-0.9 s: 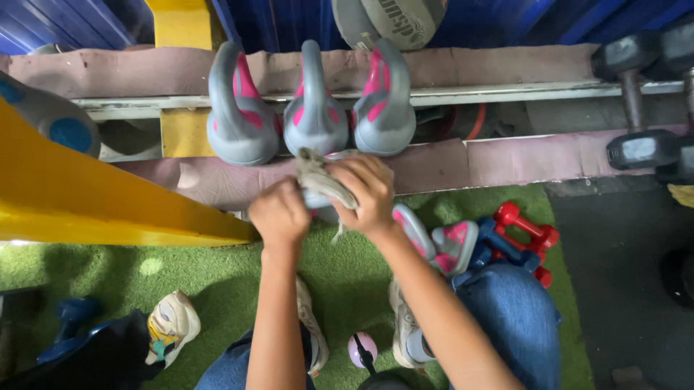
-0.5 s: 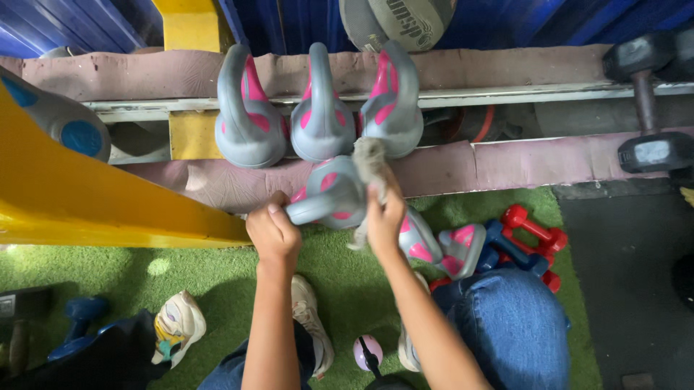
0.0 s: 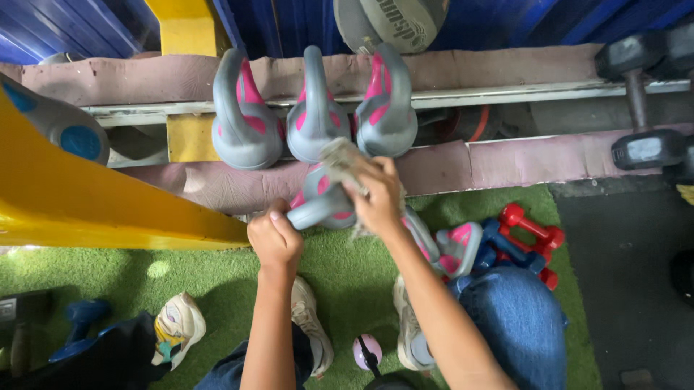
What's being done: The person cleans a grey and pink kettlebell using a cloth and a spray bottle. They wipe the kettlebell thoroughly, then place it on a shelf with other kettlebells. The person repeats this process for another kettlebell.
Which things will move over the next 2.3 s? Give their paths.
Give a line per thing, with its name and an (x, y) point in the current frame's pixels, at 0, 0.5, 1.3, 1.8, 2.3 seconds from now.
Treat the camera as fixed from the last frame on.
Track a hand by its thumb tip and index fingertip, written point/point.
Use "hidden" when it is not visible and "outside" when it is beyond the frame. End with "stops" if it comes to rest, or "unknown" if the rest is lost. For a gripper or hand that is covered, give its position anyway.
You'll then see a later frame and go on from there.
grey and pink kettlebell: (324, 199) (326, 210) (341, 190) (339, 191) (330, 195)
grey-beige cleaning cloth: (346, 166) (335, 171) (373, 227) (358, 225) (363, 217)
left hand: (279, 220)/(291, 221) (289, 232)/(300, 230) (298, 218)/(301, 219) (293, 218)/(299, 217) (273, 219)/(286, 219)
right hand: (345, 187)/(346, 179) (335, 191)/(335, 177) (331, 242)/(322, 240) (342, 252)/(334, 251) (356, 238)/(356, 229)

